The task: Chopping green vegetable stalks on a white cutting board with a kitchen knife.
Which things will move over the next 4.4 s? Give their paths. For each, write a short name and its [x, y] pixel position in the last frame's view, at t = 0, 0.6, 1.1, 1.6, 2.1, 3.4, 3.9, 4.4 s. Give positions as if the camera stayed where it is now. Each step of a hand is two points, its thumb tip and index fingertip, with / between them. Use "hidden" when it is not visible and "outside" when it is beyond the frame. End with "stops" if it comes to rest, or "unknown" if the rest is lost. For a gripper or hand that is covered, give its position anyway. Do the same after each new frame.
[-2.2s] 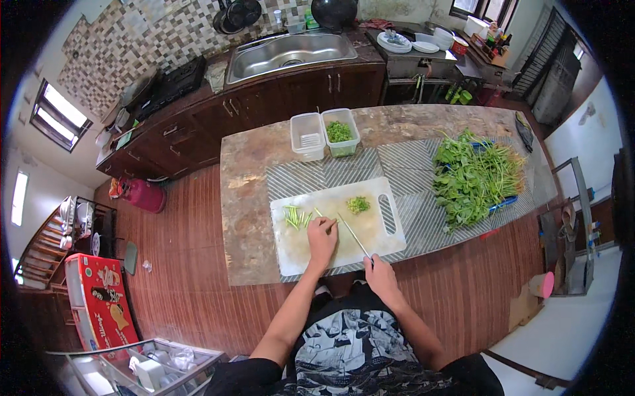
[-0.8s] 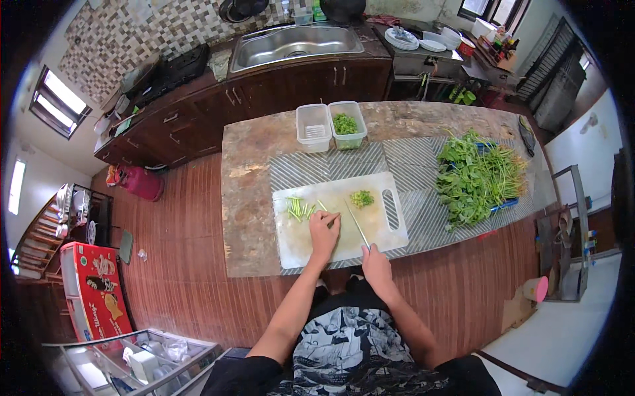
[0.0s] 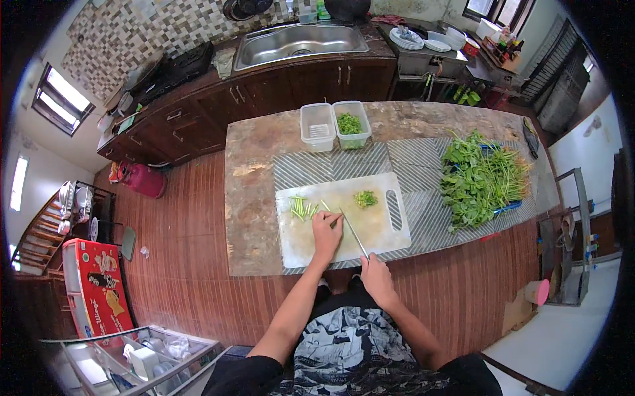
kitchen knife: [356, 238] [355, 235] [353, 231] [349, 224] [357, 221] [354, 231] [353, 231] [345, 222]
right hand: [362, 257]/[368, 263] [359, 252]/[367, 256] [358, 250]/[367, 254] [354, 243]/[362, 248] [362, 242]/[370, 246] [359, 248]/[368, 251] [359, 250]/[368, 254] [351, 241]/[359, 244]

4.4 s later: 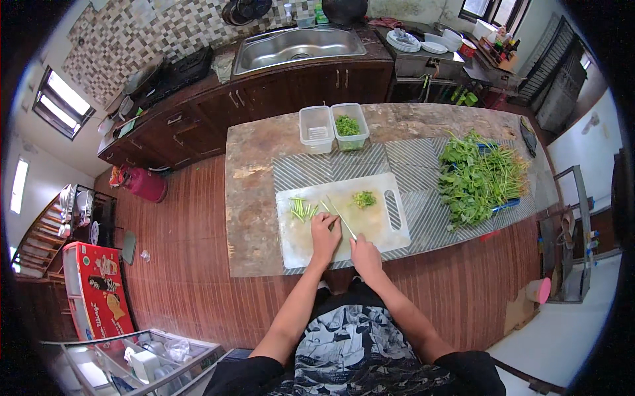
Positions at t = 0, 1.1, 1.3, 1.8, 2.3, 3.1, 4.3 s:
kitchen knife: [344, 223] [358, 232] [357, 235] [357, 236] [355, 237] [356, 235] [362, 235]
right hand: [351, 241]/[359, 244] [363, 254]/[370, 260] [362, 255]/[369, 262] [363, 255]/[371, 261] [362, 256]/[370, 262] [362, 254]/[368, 261] [367, 253]/[374, 261]

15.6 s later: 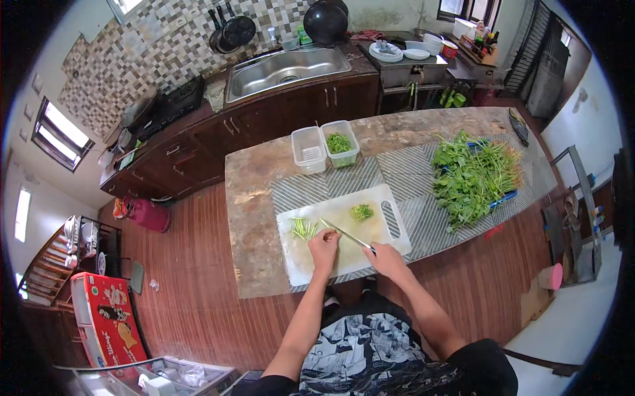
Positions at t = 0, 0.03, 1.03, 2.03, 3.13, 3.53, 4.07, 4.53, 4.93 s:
kitchen knife: [351, 237] [352, 237] [355, 245] [356, 244] [352, 251] [349, 248] [362, 231] [353, 251] [349, 249]
right hand: [365, 248]/[372, 252] [365, 249]/[373, 254] [366, 261]/[373, 266] [371, 259]/[378, 265] [359, 270]/[370, 274] [357, 267]/[367, 268] [369, 250]/[379, 253] [360, 269]/[369, 273] [359, 268]/[368, 271]

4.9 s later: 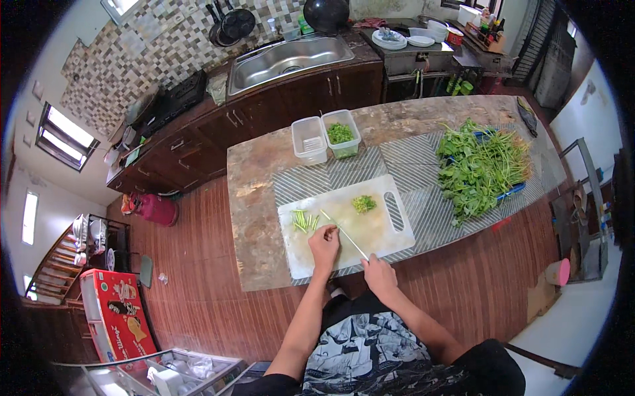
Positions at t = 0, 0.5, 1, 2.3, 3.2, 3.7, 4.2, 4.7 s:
kitchen knife: [352, 242] [363, 228] [363, 237] [365, 238] [369, 226] [364, 235] stops
short green stalk piece: [336, 228] [335, 229] [345, 221] stops
left hand: [335, 229]/[333, 227] [334, 231]/[331, 228] [344, 223]/[341, 219] stops
right hand: [362, 261]/[371, 264] [371, 246]/[380, 250] [373, 254]/[382, 258] [373, 256]/[383, 258] [376, 245]/[385, 248] [373, 254]/[382, 258] stops

